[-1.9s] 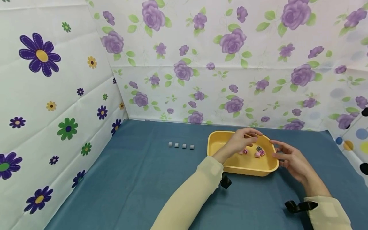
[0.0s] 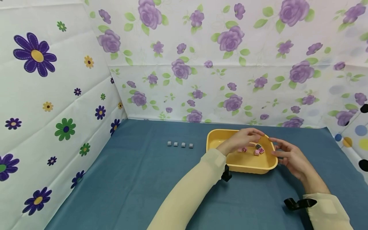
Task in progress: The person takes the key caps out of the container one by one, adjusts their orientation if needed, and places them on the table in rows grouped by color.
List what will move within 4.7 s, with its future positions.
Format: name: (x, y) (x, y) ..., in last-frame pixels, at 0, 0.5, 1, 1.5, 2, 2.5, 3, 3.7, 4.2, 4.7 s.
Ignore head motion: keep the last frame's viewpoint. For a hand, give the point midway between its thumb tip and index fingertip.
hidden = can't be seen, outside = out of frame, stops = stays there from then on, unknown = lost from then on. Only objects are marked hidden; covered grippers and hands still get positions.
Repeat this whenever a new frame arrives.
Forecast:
gray key cap: (258, 147) (258, 147) (256, 148) (252, 150) (254, 150) (255, 150) (254, 146) (242, 139) (240, 137) (229, 132)
left hand: (258, 136) (259, 139) (257, 139) (253, 141) (253, 148) (252, 152) (252, 144) (242, 137) (240, 137) (230, 133)

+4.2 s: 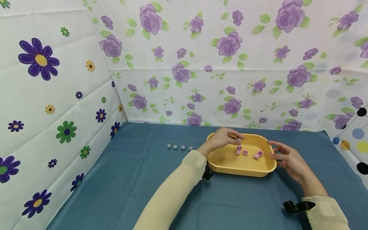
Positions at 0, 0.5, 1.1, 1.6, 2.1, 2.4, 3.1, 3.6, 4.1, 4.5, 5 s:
gray key cap: (239, 140) (228, 135) (224, 133) (215, 130) (202, 129) (195, 129) (174, 128) (163, 135) (162, 144) stops
left hand: (239, 140) (229, 135) (224, 132) (215, 130) (202, 128) (194, 128) (174, 126) (163, 134) (161, 142) stops

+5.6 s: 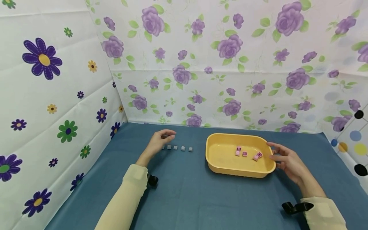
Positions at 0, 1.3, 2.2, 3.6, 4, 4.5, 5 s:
left hand: (173, 134) (212, 131) (232, 133) (239, 144) (238, 148) (237, 153) (239, 152)

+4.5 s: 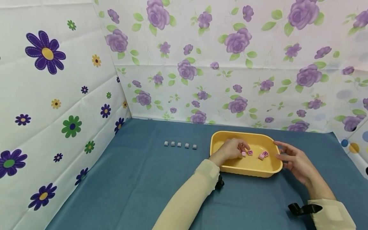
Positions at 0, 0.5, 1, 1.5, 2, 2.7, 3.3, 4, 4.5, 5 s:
pink key cap: (244, 154) (245, 152) (247, 149) (246, 147) (248, 146) (245, 139) (224, 131) (202, 132) (196, 139) (194, 146)
left hand: (242, 152) (244, 151) (245, 148) (245, 145) (247, 145) (244, 137) (224, 129) (202, 130) (195, 137) (194, 143)

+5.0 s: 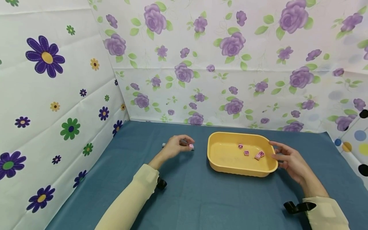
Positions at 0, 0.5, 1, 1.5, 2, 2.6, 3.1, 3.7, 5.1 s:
pink key cap: (191, 146) (191, 153) (191, 155) stops
left hand: (191, 144) (191, 151) (191, 153) (190, 154) (191, 149) (202, 136) (214, 134) (229, 132) (241, 138)

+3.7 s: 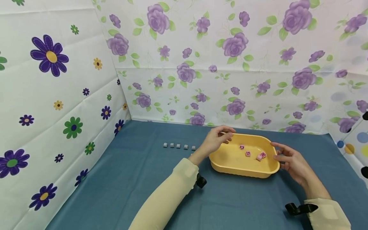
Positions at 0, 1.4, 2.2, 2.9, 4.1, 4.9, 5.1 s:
left hand: (230, 132) (242, 138) (241, 147) (241, 148) (242, 146) (244, 140) (245, 140)

